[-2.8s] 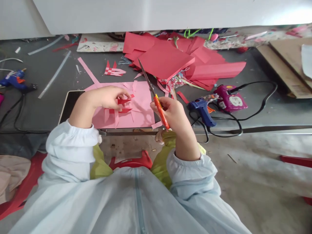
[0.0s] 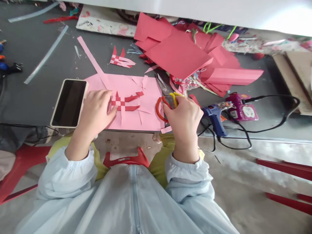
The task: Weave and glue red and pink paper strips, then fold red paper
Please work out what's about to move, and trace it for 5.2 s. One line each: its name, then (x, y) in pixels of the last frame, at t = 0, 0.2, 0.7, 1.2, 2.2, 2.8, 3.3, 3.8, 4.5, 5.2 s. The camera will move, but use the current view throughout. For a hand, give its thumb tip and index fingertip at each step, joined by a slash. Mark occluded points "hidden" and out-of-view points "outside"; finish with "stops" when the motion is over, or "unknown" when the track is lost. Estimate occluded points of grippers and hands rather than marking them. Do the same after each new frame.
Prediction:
scissors with red and yellow handles: (165, 99) (168, 99) (174, 98) (163, 90) (62, 55) (66, 48) stops
red and pink woven paper fish: (121, 104) (121, 103) (121, 104) (114, 100) (120, 109) (118, 102) (108, 92) (109, 91) (128, 104) (125, 101)
left hand: (116, 106)/(116, 95) (117, 109)/(117, 97) (113, 106)/(117, 95) (105, 103)/(105, 96) (107, 110)/(111, 104) (107, 105)/(111, 100) (100, 94)/(97, 88) (101, 93)/(97, 88) (118, 103)/(119, 97) (141, 113)/(148, 111)
right hand: (165, 104)/(170, 106) (170, 104)/(173, 102) (176, 102)/(178, 102) (162, 98)/(166, 93) (70, 56)/(70, 52) (133, 57)/(119, 35) (155, 93)/(157, 85) (142, 117)/(130, 111) (182, 98)/(178, 101) (197, 78)/(193, 78)

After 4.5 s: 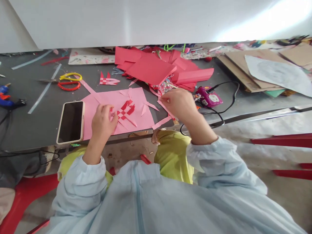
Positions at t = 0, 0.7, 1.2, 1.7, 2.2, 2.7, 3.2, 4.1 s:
left hand: (114, 114)/(114, 109) (133, 117)/(138, 114) (140, 125)/(145, 124) (139, 125)/(145, 124) (140, 125)/(145, 124) (144, 131)/(149, 130) (144, 130)/(148, 129) (139, 136)/(143, 134)
right hand: (163, 100)/(161, 103) (170, 83)/(168, 84) (169, 85)/(166, 86) (167, 87)/(166, 86) (165, 83)/(161, 84) (164, 84)/(160, 84) (164, 85)/(161, 84) (130, 113)/(127, 114)

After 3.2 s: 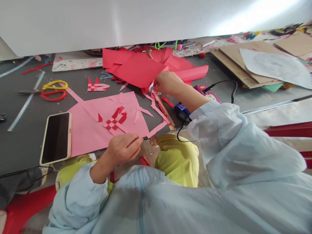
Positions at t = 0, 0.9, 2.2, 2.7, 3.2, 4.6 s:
tiny googly eye sticker: hidden (119, 120) (116, 123) (131, 109) (125, 118) (134, 100)
left hand: (137, 142)/(141, 141) (132, 149)/(136, 148) (115, 148)/(118, 152) (105, 134)/(107, 123) (110, 136)/(111, 127) (105, 128)/(103, 126)
right hand: (157, 88)/(154, 87) (121, 122)/(119, 124) (118, 124)/(118, 126) (133, 109)/(133, 112) (128, 119)/(127, 120) (137, 100)/(136, 102)

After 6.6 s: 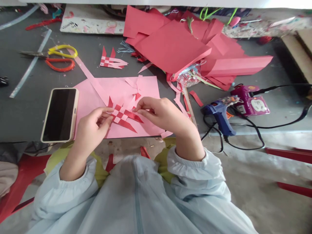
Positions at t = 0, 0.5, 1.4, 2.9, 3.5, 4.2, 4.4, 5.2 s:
red and pink woven paper fish: (119, 114) (120, 115) (127, 122) (130, 125) stops
tiny googly eye sticker: (136, 110) (151, 93) (145, 104) (131, 101) (125, 105) (122, 112) stops
left hand: (113, 118)/(113, 112) (112, 117)/(112, 110) (113, 124)/(120, 125) (132, 101)/(131, 101) (126, 105)/(125, 110) (123, 113)/(124, 125) stops
right hand: (141, 111)/(139, 113) (157, 96)/(155, 96) (148, 106)/(147, 107) (129, 104)/(132, 104) (128, 105)/(127, 105) (121, 112)/(123, 112) (121, 115)/(125, 115) (121, 117)/(123, 114)

